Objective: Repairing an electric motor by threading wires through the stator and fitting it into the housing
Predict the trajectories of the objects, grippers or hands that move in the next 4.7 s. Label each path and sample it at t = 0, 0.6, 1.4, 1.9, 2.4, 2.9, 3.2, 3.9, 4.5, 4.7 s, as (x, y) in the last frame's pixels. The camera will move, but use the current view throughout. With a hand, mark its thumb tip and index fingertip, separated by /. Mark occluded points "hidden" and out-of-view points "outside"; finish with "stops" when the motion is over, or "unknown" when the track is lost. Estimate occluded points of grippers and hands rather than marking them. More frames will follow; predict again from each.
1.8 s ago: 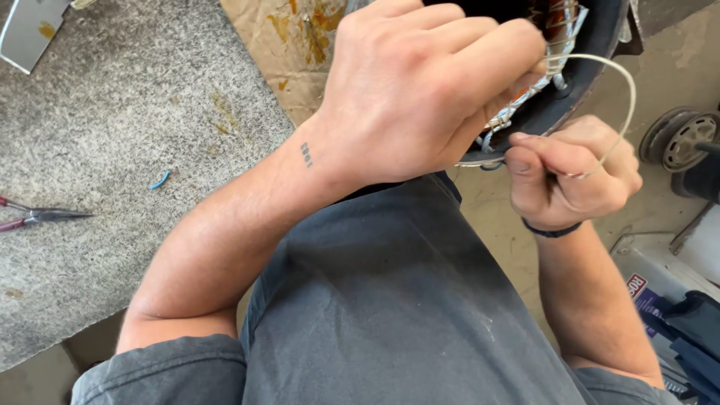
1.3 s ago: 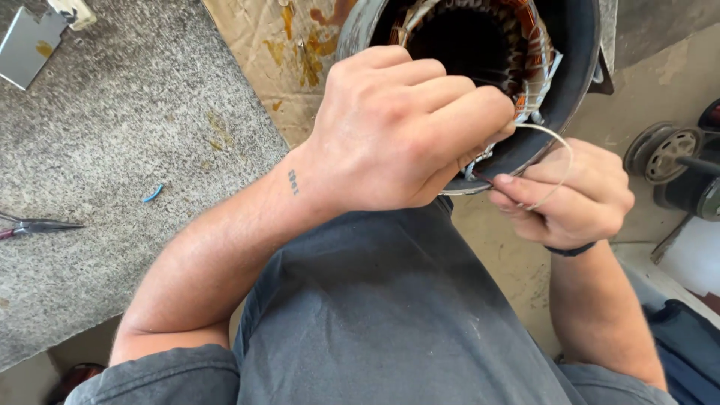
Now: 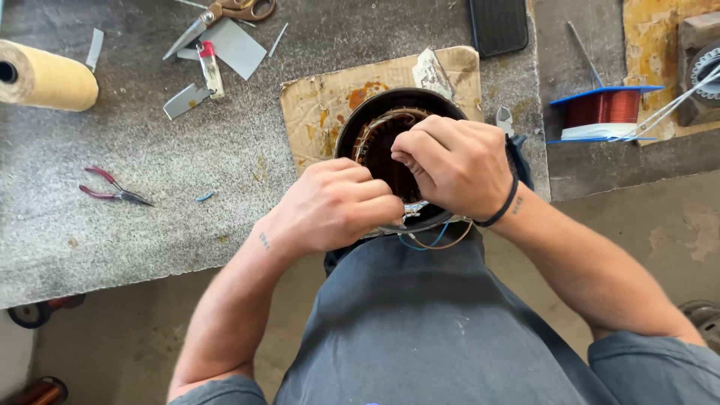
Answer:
lacing twine with copper wire needle: (403, 223) (412, 219) (399, 207) (404, 206) (420, 221) (414, 197) (410, 207) (410, 212) (425, 222) (431, 220)
left hand: (398, 212)/(388, 209) (393, 214)/(389, 220) (388, 217)/(388, 216) (403, 202)/(401, 204) (405, 202)/(401, 208) (404, 207)/(401, 206) (410, 197)/(404, 197) (408, 207)/(399, 204) (423, 214)/(422, 211) (421, 225)/(415, 219)
right hand: (397, 150)/(401, 147) (433, 206)/(430, 199) (390, 231)/(397, 200) (398, 219)/(402, 228) (462, 217)/(465, 219) (422, 201)/(416, 195) (431, 218)/(412, 212) (399, 223)/(415, 204) (438, 271)/(432, 261) (482, 250)/(454, 252)

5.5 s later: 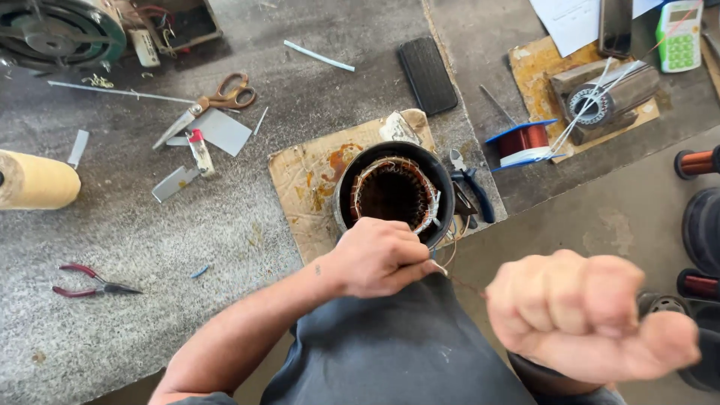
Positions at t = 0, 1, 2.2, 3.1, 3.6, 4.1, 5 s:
motor housing with wound stator: (395, 194) (392, 220) (386, 213) (391, 218) (398, 212) (400, 214) (388, 221)
lacing twine with copper wire needle: (456, 279) (424, 262) (406, 224) (423, 241) (433, 251) (430, 272) (431, 241)
left hand: (435, 269)/(405, 270) (407, 275)/(394, 241) (418, 263)/(402, 242) (422, 269)/(406, 249) (423, 268)/(405, 245) (424, 270)/(399, 257) (419, 267)/(400, 280)
right hand: (678, 335)/(598, 324) (457, 265)/(443, 289) (397, 158)/(417, 181) (409, 206)/(435, 230) (458, 277)/(474, 299) (459, 315)/(484, 332) (455, 209)/(433, 224)

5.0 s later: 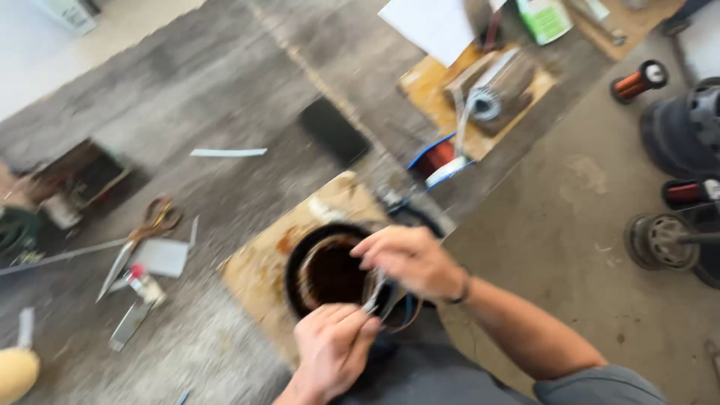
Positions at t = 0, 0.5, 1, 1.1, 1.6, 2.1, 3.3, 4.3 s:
motor housing with wound stator: (343, 276) (315, 291) (307, 271) (307, 273) (309, 288) stops
lighter with red top: (144, 285) (144, 285) (144, 285) (144, 285) (136, 284) (214, 264) (317, 303) (316, 307)
lacing twine with copper wire needle: (375, 292) (332, 301) (287, 310) (268, 312) (244, 385) (255, 353) (260, 281) (251, 295)
left hand: (374, 320)/(364, 337) (350, 301)/(361, 310) (297, 324)/(308, 338) (294, 325)/(305, 332) outside/(260, 378) (253, 347)/(273, 331) (261, 255)/(266, 259) (245, 271)/(267, 274)
right hand: (380, 259)/(371, 276) (342, 289)/(321, 269) (346, 288)/(337, 282) (327, 290)/(316, 285) (137, 301)/(142, 260) (216, 259)/(166, 257) (315, 304)/(314, 299) (310, 309)/(316, 296)

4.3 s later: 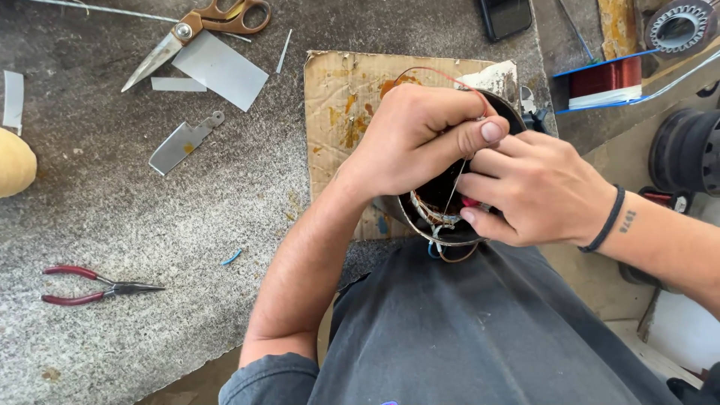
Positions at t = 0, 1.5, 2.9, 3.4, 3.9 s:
motor housing with wound stator: (456, 180) (456, 180) (553, 139) (527, 142) (521, 147)
lighter with red top: (472, 202) hidden (584, 152) (582, 166) (580, 181)
lacing twine with copper wire needle: (464, 163) (448, 178) outside outside (707, 29)
left hand: (497, 128)/(486, 143) (482, 134)/(470, 145) (687, 59)/(650, 84) (684, 71)/(660, 93) (688, 77)/(655, 95)
right hand: (463, 203)/(471, 190) (479, 177)/(489, 186) (595, 137)/(571, 161) (584, 164)/(567, 177) (597, 166)/(566, 175)

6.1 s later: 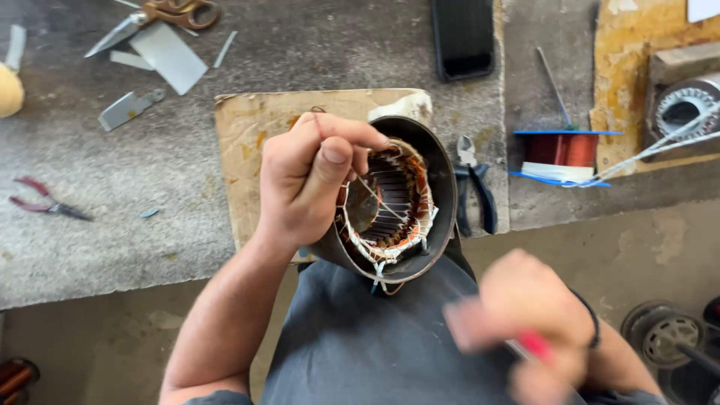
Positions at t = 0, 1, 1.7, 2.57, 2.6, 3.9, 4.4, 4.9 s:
motor housing with wound stator: (382, 200) (333, 204) (333, 204) (328, 200) (331, 199) (332, 198) (324, 200) (334, 204)
lighter with red top: (538, 354) (493, 264) (411, 120) stops
lacing twine with copper wire needle: (360, 178) (113, 170) (136, 142) stops
left hand: (342, 142)/(381, 143) (115, 157)/(153, 163) (281, 266)/(272, 230) (340, 276)/(317, 234) (339, 275)/(318, 234) (306, 161)/(293, 146) (287, 193)/(277, 123) (277, 200)/(282, 132)
right hand: (469, 367)/(488, 302) (456, 252)/(471, 255) (410, 137)/(416, 109) (336, 273)/(337, 232) (337, 271)/(339, 232) (314, 149)/(318, 121) (356, 176)/(355, 98) (439, 50)/(468, 12)

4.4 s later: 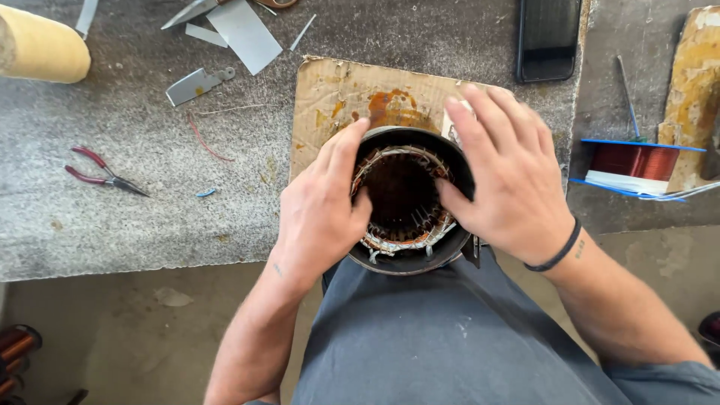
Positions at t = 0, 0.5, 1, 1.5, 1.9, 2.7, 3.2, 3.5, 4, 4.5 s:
motor housing with wound stator: (403, 199) (407, 204) (399, 201) (398, 201) (402, 199) (393, 209) (355, 162) (341, 144) (344, 136) (367, 153)
left hand: (364, 190)/(366, 119) (354, 196)/(368, 129) (390, 258)/(381, 230) (395, 286)/(358, 250) (392, 291)/(363, 244) (322, 214)/(365, 132) (367, 158)/(384, 100) (271, 193)/(254, 141) (330, 271)/(332, 253) (267, 321)/(278, 311)
right hand: (437, 177)/(451, 101) (516, 56)/(552, 21) (434, 288)/(423, 236) (428, 280)/(449, 229) (426, 277)/(444, 228) (457, 197)/(453, 148) (413, 163)/(399, 129) (411, 156)/(420, 122) (409, 147)/(417, 111) (454, 204)/(509, 161)

